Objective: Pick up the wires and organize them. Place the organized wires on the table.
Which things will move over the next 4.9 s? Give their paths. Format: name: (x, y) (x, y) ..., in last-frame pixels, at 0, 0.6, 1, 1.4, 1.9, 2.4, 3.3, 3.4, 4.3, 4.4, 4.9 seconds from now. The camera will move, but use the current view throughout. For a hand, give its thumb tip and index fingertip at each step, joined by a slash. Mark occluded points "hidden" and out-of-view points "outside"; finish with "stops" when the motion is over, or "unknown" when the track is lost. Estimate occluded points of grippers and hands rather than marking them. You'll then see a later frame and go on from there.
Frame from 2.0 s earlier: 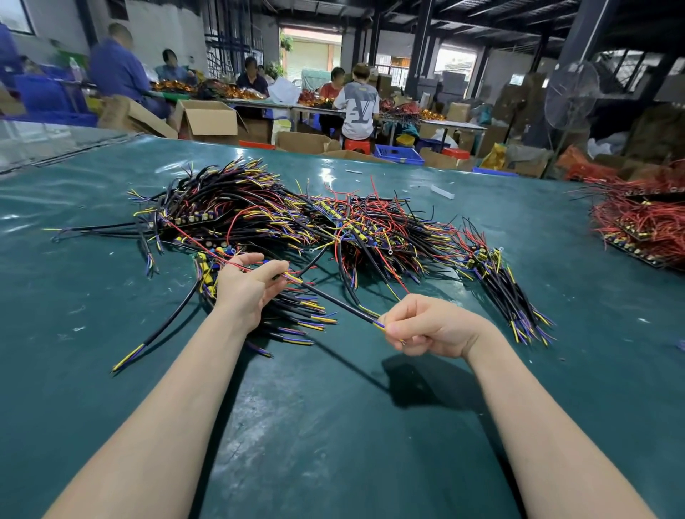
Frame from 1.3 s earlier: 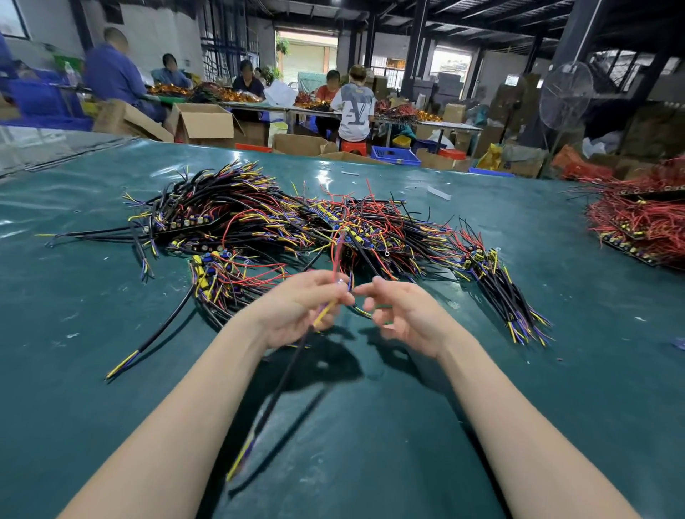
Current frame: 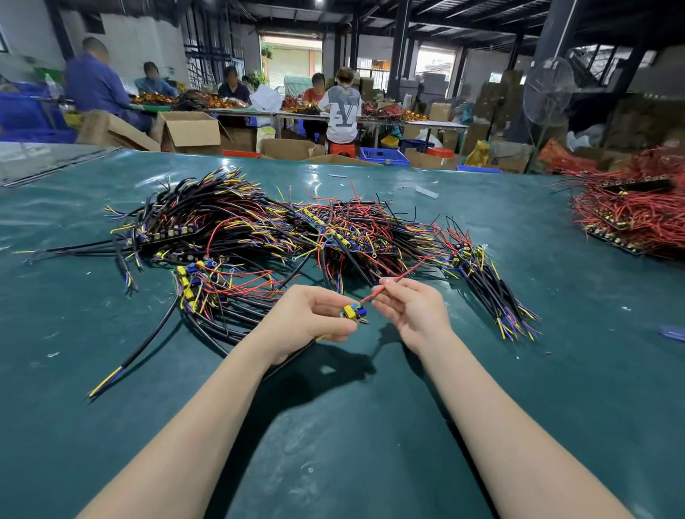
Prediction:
black cable harness with red lead: (345, 316) (353, 332) (316, 291) (298, 292) (416, 207) (482, 270) hidden hidden hidden hidden hidden
bundle of black cables with yellow and blue connectors: (222, 307) (222, 307) (222, 307) (222, 307) (222, 307) (222, 307) (231, 310) (236, 313) (299, 329) (304, 315) (286, 336)
left hand: (352, 329)/(361, 312) (364, 351)/(377, 333) (337, 286)/(331, 267) (295, 271)/(274, 263) (305, 277)/(287, 247) (311, 288)/(304, 262) (252, 291)/(252, 285) (257, 278)/(256, 279) (279, 291)/(264, 293) (286, 277)/(272, 273) (301, 274)/(313, 265)
right hand: (380, 279)/(378, 280) (409, 280)/(404, 285) (431, 267)/(412, 284) (304, 324)/(339, 341) (414, 251)/(412, 270) (507, 283)/(504, 277) (377, 287)/(365, 289) (376, 283)/(363, 284) (339, 313)/(331, 303) (356, 301)/(347, 296) (344, 272)/(325, 287)

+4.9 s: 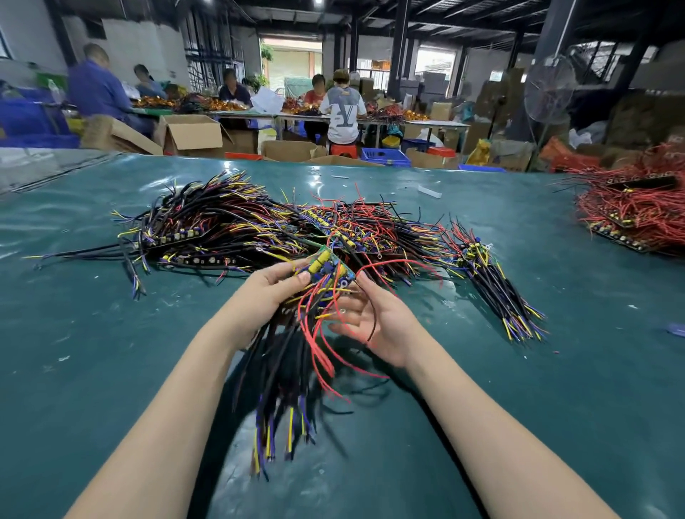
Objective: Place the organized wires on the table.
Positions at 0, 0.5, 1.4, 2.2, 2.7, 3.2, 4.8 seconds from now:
bundle of black cables with yellow and blue connectors: (296, 337) (297, 360) (291, 362) (301, 366) (289, 366) (269, 369) (217, 332)
black cable harness with red lead: hidden hidden hidden hidden hidden (365, 316) (356, 287)
black cable harness with red lead: hidden hidden hidden hidden hidden (347, 291) (328, 285)
left hand: (308, 275)/(320, 266) (337, 304)/(332, 305) (333, 297)/(337, 289) (356, 299)/(347, 301) (345, 296)/(346, 293) (322, 315)/(304, 305) (343, 299)/(341, 312)
right hand: (351, 273)/(333, 288) (337, 307)/(340, 310) (345, 302)/(334, 300) (337, 277)/(357, 319) (338, 271)/(330, 296) (356, 278)/(370, 310) (349, 275)/(362, 309)

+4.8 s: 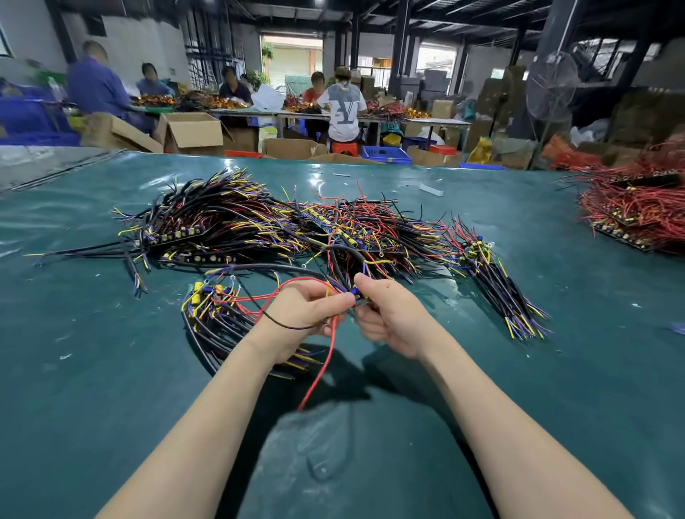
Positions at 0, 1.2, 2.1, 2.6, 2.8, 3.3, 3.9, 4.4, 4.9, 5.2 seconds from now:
black cable harness with red lead: (358, 285) (365, 276) (348, 265) (338, 304) (344, 305) (342, 317) (343, 331) (334, 335) (334, 343) (329, 340)
black cable harness with red lead: (330, 282) (331, 314) (332, 318) (332, 318) hidden hidden hidden hidden hidden hidden
left hand: (345, 297)/(342, 310) (367, 300)/(366, 292) (297, 244)/(323, 243) (341, 295)/(347, 282) (351, 305)/(350, 281) (357, 302)/(366, 312) (356, 310)/(364, 324) (347, 310)/(359, 318) (352, 320)/(363, 326) (349, 310)/(359, 310)
right hand: (350, 273)/(364, 307) (347, 273)/(336, 276) (350, 279)/(366, 306) (353, 274)/(351, 281) (356, 280)/(359, 283) (348, 287)/(349, 295) (370, 274)/(367, 282) (365, 271)/(362, 278) (384, 274)/(385, 276) (388, 269)/(390, 271)

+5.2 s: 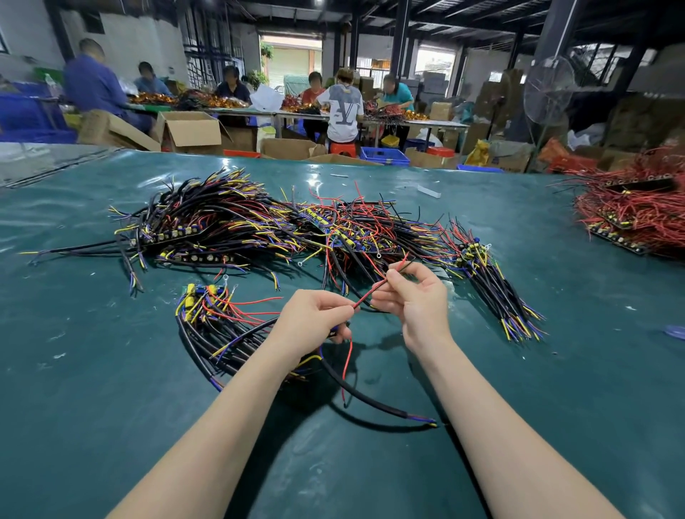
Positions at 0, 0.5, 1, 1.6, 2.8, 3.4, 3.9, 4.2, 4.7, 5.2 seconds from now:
black cable harness with red lead: (326, 340) (324, 337) (329, 333) (332, 342) (347, 334) (345, 335) (354, 343) (355, 353) (338, 303) (333, 290)
left hand: (347, 311)/(357, 311) (348, 297)/(355, 302) (354, 287)/(362, 297) (364, 306)/(366, 312) (365, 309)/(370, 293) (357, 313)/(360, 298) (369, 320)/(376, 307) (372, 342)/(383, 326) (333, 280)/(328, 276) (318, 266)/(312, 260)
right hand: (386, 270)/(388, 272) (405, 258)/(392, 258) (350, 282)/(347, 281) (392, 267)/(392, 266) (376, 271)/(369, 277) (356, 286)/(358, 303) (397, 263)/(405, 263) (426, 256)/(431, 259) (335, 286)/(343, 302) (332, 309)/(346, 313)

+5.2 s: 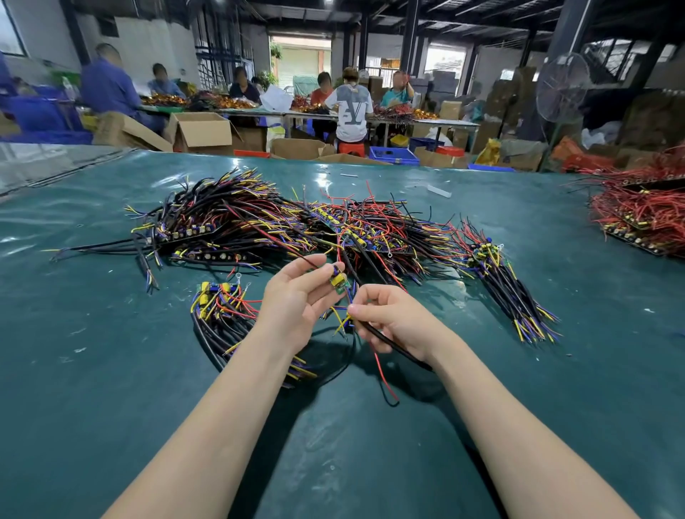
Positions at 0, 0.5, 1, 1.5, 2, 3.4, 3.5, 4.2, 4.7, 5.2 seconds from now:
black cable harness with red lead: (345, 289) (332, 283) (342, 284) (339, 274) (343, 276) (290, 280) (288, 282) (270, 278) (265, 277) (342, 317)
left hand: (330, 265)/(324, 259) (332, 275)/(321, 270) (333, 274)/(331, 254) (325, 261)/(326, 258) (333, 267)/(329, 253) (286, 255)/(284, 256) (284, 256)/(279, 256) (262, 250)/(255, 249) (262, 251)/(239, 249) (361, 313)/(359, 327)
right hand: (344, 308)/(358, 312) (340, 315)/(345, 299) (346, 287)/(368, 302) (355, 271)/(342, 276) (349, 281)/(349, 284) (320, 316)/(322, 324) (321, 323)/(323, 332) (327, 330)/(326, 343) (319, 368)/(337, 385) (352, 290)/(347, 293)

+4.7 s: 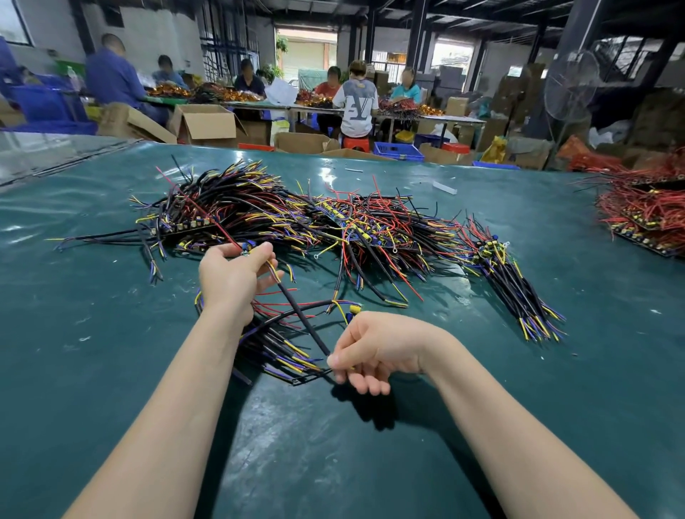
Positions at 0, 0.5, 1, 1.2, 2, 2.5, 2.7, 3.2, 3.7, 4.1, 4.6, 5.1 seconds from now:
black cable harness with red lead: (270, 270) (346, 311) (354, 303) (360, 298) (364, 314) (367, 319) (367, 322) (357, 303) (355, 292) (370, 317) (368, 321) (352, 293)
left hand: (266, 243)/(244, 242) (365, 308)/(363, 321) (360, 293)/(372, 305) (363, 293)/(374, 301) (363, 313)/(373, 320) (367, 319)/(376, 326) (368, 322)/(377, 330) (358, 302)/(369, 308) (354, 290)/(371, 292) (370, 315)/(376, 319) (369, 322)/(372, 327) (355, 293)/(370, 291)
right hand: (322, 362)/(340, 379) (357, 285)/(352, 287) (367, 280)/(367, 286) (369, 274)/(369, 277) (419, 262)/(428, 260) (445, 262)/(453, 264) (446, 261)/(455, 261) (432, 246)/(428, 255) (359, 277)/(354, 279) (405, 272)/(405, 271) (443, 257)/(442, 263) (365, 280)/(366, 282)

